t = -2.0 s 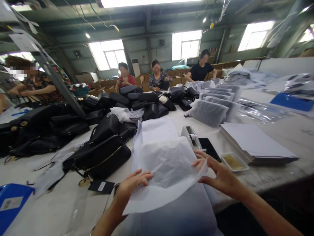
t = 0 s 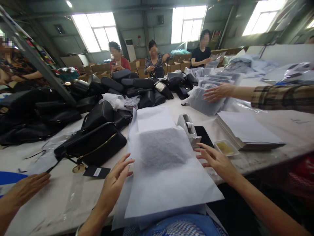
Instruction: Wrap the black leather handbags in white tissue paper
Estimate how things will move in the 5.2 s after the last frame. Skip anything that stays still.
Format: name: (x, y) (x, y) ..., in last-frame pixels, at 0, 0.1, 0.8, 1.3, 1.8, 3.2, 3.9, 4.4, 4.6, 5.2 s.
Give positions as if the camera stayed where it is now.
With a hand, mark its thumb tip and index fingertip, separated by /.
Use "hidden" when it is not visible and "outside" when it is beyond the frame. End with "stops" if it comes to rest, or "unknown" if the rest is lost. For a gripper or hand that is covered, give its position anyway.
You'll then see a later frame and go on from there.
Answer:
white tissue paper sheet: (166, 165) (166, 166) (161, 148) (161, 140) (161, 132) (159, 150) (161, 142) (161, 143) stops
left hand: (129, 168)/(134, 162) (132, 162)/(130, 153) (135, 151)/(133, 138) (133, 144)/(133, 142) (132, 134)/(134, 130) (149, 172)/(149, 161) (160, 161)/(163, 153) (160, 162)/(163, 153) (161, 161)/(163, 153) (154, 145)/(159, 144)
right hand: (201, 151)/(196, 146) (195, 150)/(193, 142) (190, 134)/(186, 124) (194, 128)/(194, 125) (190, 121)/(189, 120) (176, 174)/(168, 162) (183, 203)/(177, 184) (181, 195)/(181, 197) (179, 186)/(179, 188) (165, 136)/(168, 139)

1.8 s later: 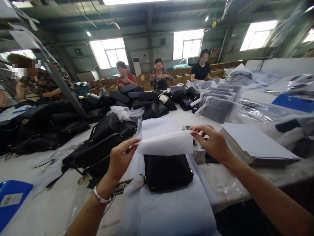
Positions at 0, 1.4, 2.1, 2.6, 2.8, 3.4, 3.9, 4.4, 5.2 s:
white tissue paper sheet: (165, 144) (163, 162) (165, 154) (165, 155) (165, 154) (164, 156) (164, 155) stops
left hand: (137, 145)/(140, 141) (153, 185)/(153, 174) (164, 174)/(168, 165) (164, 175)/(167, 166) (165, 174)/(167, 165) (159, 157)/(163, 156) (155, 149)/(156, 156) (155, 159)/(152, 141) (151, 150)/(149, 139)
right hand: (193, 134)/(192, 132) (181, 190)/(172, 175) (190, 224)/(182, 201) (187, 215)/(187, 217) (185, 203)/(185, 206) (169, 148)/(172, 151) (176, 151)/(175, 142) (176, 146)/(178, 146) (176, 143)/(177, 145)

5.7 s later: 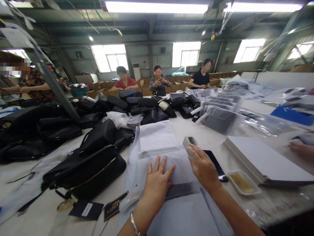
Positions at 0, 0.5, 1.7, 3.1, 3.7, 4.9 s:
strip of clear tape: hidden hidden hidden hidden (204, 160) (210, 173)
left hand: (169, 181)/(174, 166) (169, 180)/(173, 166) (168, 179)/(173, 167) (170, 181)/(173, 165) (169, 181)/(173, 166) (152, 164)/(155, 153)
right hand: (192, 156)/(188, 148) (203, 157)/(201, 160) (224, 180)/(220, 178) (187, 140)/(186, 137) (207, 160)/(205, 161) (219, 176)/(213, 175)

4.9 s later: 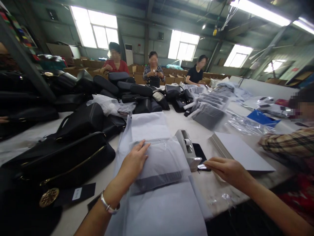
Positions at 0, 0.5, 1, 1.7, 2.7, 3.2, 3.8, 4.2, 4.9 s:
black leather handbag: (157, 165) (157, 165) (157, 165) (157, 165) (158, 126) (205, 118) (205, 121) stops
white tissue paper sheet: (157, 163) (157, 163) (159, 163) (153, 163) (157, 128) (205, 118) stops
black leather handbag: (25, 206) (25, 206) (25, 206) (25, 206) (25, 206) (25, 206) (25, 206) outside outside
strip of clear tape: (200, 165) (146, 144) (143, 144) hidden hidden hidden hidden hidden hidden
left hand: (145, 155)/(149, 144) (142, 150)/(141, 135) (139, 149)/(140, 135) (157, 151)/(154, 139) unknown
right hand: (209, 167)/(202, 166) (152, 153)/(156, 152) (146, 149)/(148, 140) (165, 186)/(157, 164) (169, 120)/(167, 114) (210, 112)/(212, 113) (153, 133)/(148, 128) (87, 152)/(75, 138) (61, 224)/(56, 209)

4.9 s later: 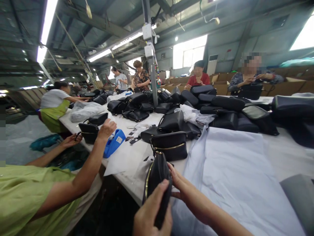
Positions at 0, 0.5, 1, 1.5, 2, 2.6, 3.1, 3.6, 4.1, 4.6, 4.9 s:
black leather handbag: (158, 189) (176, 207) (223, 214) (296, 233) (243, 199) (240, 200) (239, 192) stops
white tissue paper sheet: (238, 184) (238, 184) (238, 184) (238, 184) (238, 184) (238, 184) (232, 156) (229, 158) (231, 156) (233, 155) (233, 153)
left hand: (166, 211)/(162, 183) (163, 176)/(162, 156) (179, 189)/(187, 167) (212, 190)/(228, 176) (190, 187)/(209, 176) (235, 206)/(241, 190) (224, 155)/(226, 151) (224, 147)/(226, 145) (219, 135)/(218, 131) unknown
right hand: (174, 170)/(166, 163) (186, 202)/(180, 179) (272, 213)/(239, 172) outside/(313, 188) outside/(260, 224) outside/(297, 208) (263, 141)/(266, 142) (257, 135)/(260, 136) (261, 133)/(262, 134) (261, 131)/(259, 132) (268, 128)/(268, 129)

